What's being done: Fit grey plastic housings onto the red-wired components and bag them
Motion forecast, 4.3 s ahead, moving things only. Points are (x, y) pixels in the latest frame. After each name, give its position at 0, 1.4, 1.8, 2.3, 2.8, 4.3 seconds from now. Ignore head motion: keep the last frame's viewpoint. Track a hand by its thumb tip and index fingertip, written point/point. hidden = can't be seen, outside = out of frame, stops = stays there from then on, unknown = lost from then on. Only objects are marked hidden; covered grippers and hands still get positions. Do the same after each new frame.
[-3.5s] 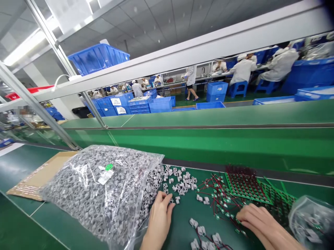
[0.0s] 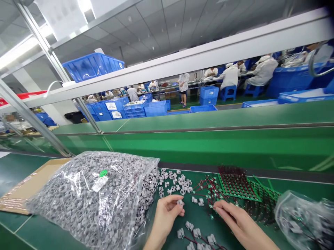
grey plastic housing: (180, 203) (198, 217) (202, 220) hidden hidden hidden
small green board with red wires: (213, 208) (201, 217) (204, 221) hidden hidden hidden
grey plastic housing: hidden (180, 199) (180, 199) (180, 199) (179, 199) (193, 211)
small green board with red wires: hidden hidden hidden hidden (225, 217) (197, 214)
left hand: (185, 204)/(183, 199) (198, 220)/(205, 217) (199, 222)/(206, 221) unknown
right hand: (216, 208)/(214, 214) (202, 215)/(208, 226) (205, 222)/(207, 232) (240, 226)/(235, 222) (230, 220)/(231, 225) (198, 211)/(203, 221)

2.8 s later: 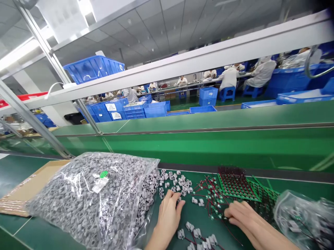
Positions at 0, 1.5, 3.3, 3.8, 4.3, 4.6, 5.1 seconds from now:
grey plastic housing: (179, 199) (193, 211) hidden hidden hidden hidden hidden
small green board with red wires: (225, 217) (197, 215) hidden hidden hidden hidden hidden
grey plastic housing: hidden hidden hidden (167, 202) (190, 202) (199, 208) (202, 214)
small green board with red wires: hidden hidden hidden hidden (227, 218) (203, 212) (204, 217)
left hand: (179, 202)/(182, 195) (197, 213)/(199, 208) (171, 205)/(175, 208) (169, 201)/(172, 200) (189, 198)/(193, 201) (201, 208)/(199, 203) (203, 216)/(205, 212)
right hand: (230, 220)/(231, 225) (199, 212)/(204, 221) unknown

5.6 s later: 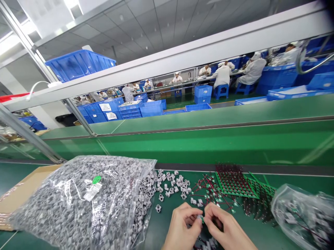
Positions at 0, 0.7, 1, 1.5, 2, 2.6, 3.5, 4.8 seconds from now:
grey plastic housing: (200, 217) (200, 221) (182, 218) (182, 223) (182, 223) hidden hidden hidden
small green board with red wires: (202, 218) (203, 222) (183, 220) hidden hidden hidden hidden hidden
grey plastic housing: hidden hidden hidden (161, 198) (168, 200) (200, 209) (206, 215) (205, 218)
small green board with red wires: hidden hidden hidden hidden (221, 202) (211, 213) (209, 216) (208, 218)
left hand: (200, 221)/(206, 216) (198, 225)/(204, 220) (180, 220)/(185, 219) (158, 199)/(162, 196) (167, 203)/(173, 197) (202, 214)/(205, 205) (207, 217)/(211, 212) (206, 220)/(208, 215)
right hand: (205, 216)/(210, 225) (206, 227)/(204, 227) (227, 207)/(229, 215) (224, 208)/(227, 212) (224, 206)/(224, 209) (211, 212)/(208, 216) (213, 212)/(216, 219) (210, 217)/(214, 230)

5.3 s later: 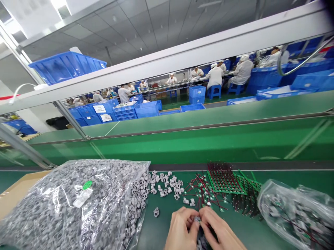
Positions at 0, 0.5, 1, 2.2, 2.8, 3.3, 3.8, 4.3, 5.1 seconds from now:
grey plastic housing: (157, 212) (156, 212) (155, 212) (195, 218) (195, 219) (192, 230) hidden hidden hidden
small green board with red wires: hidden hidden (210, 196) (199, 220) (197, 220) hidden hidden hidden hidden
grey plastic housing: (186, 201) (186, 201) (186, 201) (186, 201) (186, 201) (186, 201) (187, 203) (186, 201) (191, 208)
small green board with red wires: hidden hidden hidden hidden hidden hidden hidden (215, 207) (199, 210)
left hand: (195, 224)/(200, 218) (176, 212)/(179, 212) (154, 216)/(159, 209) (194, 226)/(202, 215) (193, 225)/(198, 218) (190, 238)/(196, 229) (183, 206)/(190, 204) (192, 206)/(190, 197) (196, 210)/(200, 208)
right hand: (201, 223)/(200, 229) (211, 197)/(215, 204) (211, 198)/(212, 200) (198, 218)/(206, 225) (199, 219)/(203, 227) (216, 210)/(213, 214) (215, 202)/(217, 209) (215, 205)/(220, 214) (200, 212)/(204, 219)

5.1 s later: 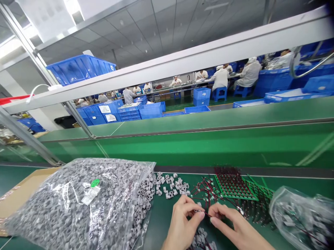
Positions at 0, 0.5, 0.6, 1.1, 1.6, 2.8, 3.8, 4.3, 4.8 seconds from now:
grey plastic housing: (198, 212) (200, 211) (202, 213) (200, 209) (204, 220) (202, 216) (203, 219) (203, 219) (204, 226)
small green board with red wires: (207, 215) (206, 216) (207, 216) (207, 219) (210, 223) (206, 218) (205, 220) (206, 219) (206, 228)
left hand: (204, 214)/(208, 212) (202, 216)/(205, 208) (203, 217)/(206, 209) (198, 203)/(198, 211) (207, 217)/(205, 215) (204, 219)/(208, 212) (208, 222)/(209, 216) (204, 222)/(208, 216) (201, 232)/(206, 225)
right hand: (208, 216)/(212, 224) (206, 214)/(214, 226) (206, 213)/(215, 226) (208, 213)/(218, 228) (210, 220)/(220, 229) (206, 216)/(213, 228) (205, 219)/(212, 231) (206, 219)/(210, 230) (215, 223)/(214, 227)

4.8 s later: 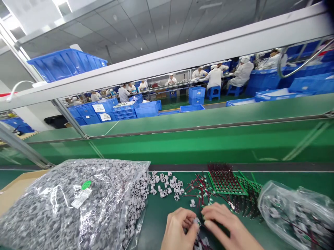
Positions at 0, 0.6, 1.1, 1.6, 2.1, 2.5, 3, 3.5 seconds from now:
grey plastic housing: hidden (176, 196) (190, 205) (193, 211) (194, 210) (196, 213) stops
small green board with red wires: hidden (209, 199) (198, 210) (195, 212) (197, 212) (198, 215) stops
left hand: (193, 228)/(198, 221) (176, 203)/(179, 196) (191, 204)/(191, 198) (194, 206)/(194, 204) (197, 210)/(196, 205) (197, 213)/(200, 211) (194, 218)/(200, 209) (194, 217)/(202, 211)
right hand: (207, 218)/(206, 222) (212, 202)/(210, 206) (199, 207)/(204, 218) (195, 208)/(203, 221) (196, 208)/(204, 220) (197, 214)/(206, 223) stops

